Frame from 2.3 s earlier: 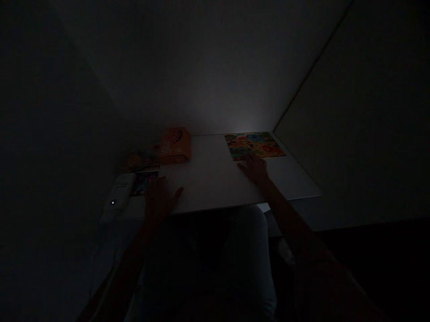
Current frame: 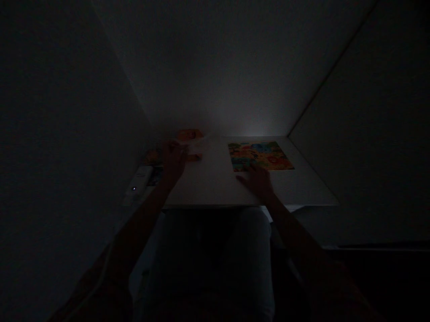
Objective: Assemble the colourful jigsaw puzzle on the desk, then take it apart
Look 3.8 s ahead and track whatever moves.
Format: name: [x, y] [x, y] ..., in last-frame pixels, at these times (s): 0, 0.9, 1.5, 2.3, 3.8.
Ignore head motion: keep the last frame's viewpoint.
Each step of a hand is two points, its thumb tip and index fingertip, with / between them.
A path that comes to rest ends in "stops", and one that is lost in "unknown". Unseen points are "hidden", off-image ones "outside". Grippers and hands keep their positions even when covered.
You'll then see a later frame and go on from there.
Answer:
clear plastic bag: [193, 146] [208, 174] [210, 172] [221, 161] [209, 157]
left hand: [186, 149]/[186, 146] [198, 179]/[195, 186] [198, 180]/[196, 185] [212, 157]/[218, 158] [211, 150]/[208, 140]
right hand: [238, 176]/[244, 167] [239, 175]/[245, 169] [249, 156]/[249, 156] [268, 127]/[268, 131] unknown

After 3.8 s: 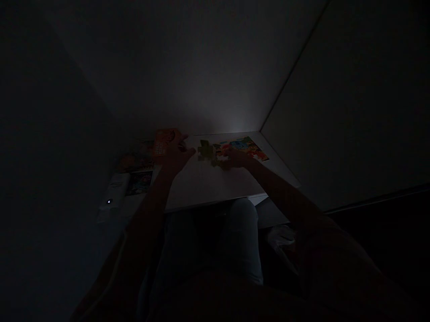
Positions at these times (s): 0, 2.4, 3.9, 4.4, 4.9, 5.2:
clear plastic bag: [191, 157] [195, 167] [197, 167] [195, 169] stops
green-backed bunch of puzzle pieces: hidden hidden [236, 169] [235, 168] [223, 165] [215, 163]
left hand: [194, 151]/[189, 140] [190, 165]/[181, 148] [191, 163]/[180, 148] [181, 172]/[173, 163] [188, 187]/[176, 169] [192, 188]/[177, 169]

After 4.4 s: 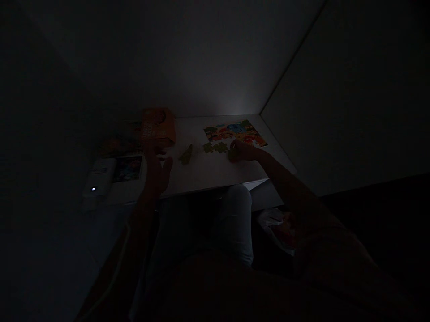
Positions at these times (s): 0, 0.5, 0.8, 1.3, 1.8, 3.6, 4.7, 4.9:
clear plastic bag: [187, 155] [187, 155] [187, 156] [184, 157] [177, 158] [175, 151] [181, 155] [179, 156]
green-backed bunch of puzzle pieces: [231, 154] [219, 151] [210, 149] [209, 148] [187, 147] hidden hidden hidden
left hand: [171, 158]/[162, 148] [181, 173]/[168, 154] [185, 174]/[168, 155] [177, 173]/[163, 155] [171, 152]/[168, 155] [176, 159]/[174, 167] [185, 178]/[166, 163] [183, 177]/[163, 163]

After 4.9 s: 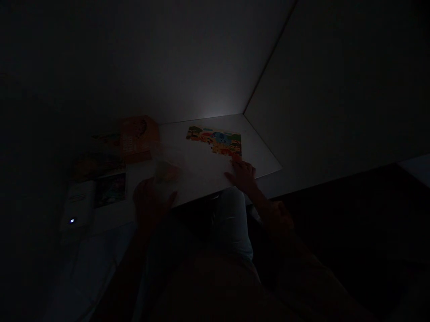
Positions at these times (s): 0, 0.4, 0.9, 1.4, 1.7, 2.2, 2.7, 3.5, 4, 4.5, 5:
colourful jigsaw puzzle: [218, 141] [219, 153] [218, 162] [197, 169] stops
green-backed puzzle section: hidden hidden hidden [232, 161] [235, 146] [221, 116] hidden hidden hidden hidden hidden
dark green puzzle piece: hidden hidden hidden hidden hidden hidden hidden [228, 156] [227, 144] [186, 155] hidden
left hand: [175, 190]/[151, 178] [176, 192]/[151, 178] [176, 192]/[153, 178] [176, 192]/[153, 178] [176, 192]/[153, 179] [173, 191]/[153, 179] [171, 187]/[147, 174] [178, 190]/[156, 177] [172, 185]/[157, 173] [171, 162]/[171, 157] [156, 167]/[157, 166]
right hand: [226, 172]/[231, 161] [219, 190]/[219, 174] [227, 185]/[223, 182] [233, 158]/[235, 155] [233, 137]/[237, 138] [220, 109]/[226, 110] [182, 152]/[185, 149] [224, 160]/[230, 151] [221, 145]/[226, 146] [187, 159]/[182, 153] [217, 150]/[223, 146]

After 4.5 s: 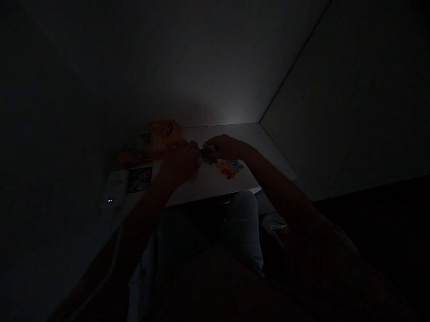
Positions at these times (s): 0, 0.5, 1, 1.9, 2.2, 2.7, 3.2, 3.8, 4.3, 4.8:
left hand: [195, 158]/[195, 154] [183, 161]/[183, 161] [183, 161]/[182, 160] [184, 162]/[184, 160] [185, 162]/[185, 158] [185, 163]/[184, 161] stops
right hand: [208, 157]/[203, 152] [233, 153]/[239, 150] unknown

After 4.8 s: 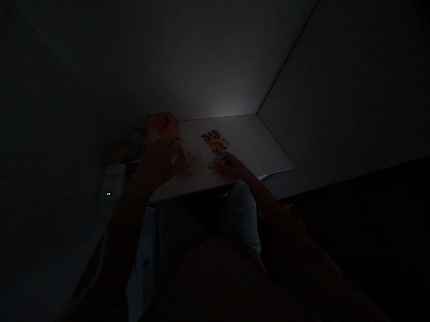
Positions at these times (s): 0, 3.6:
colourful jigsaw puzzle: [216, 147] [204, 143]
right hand: [214, 169]/[218, 160] [209, 147]/[215, 141]

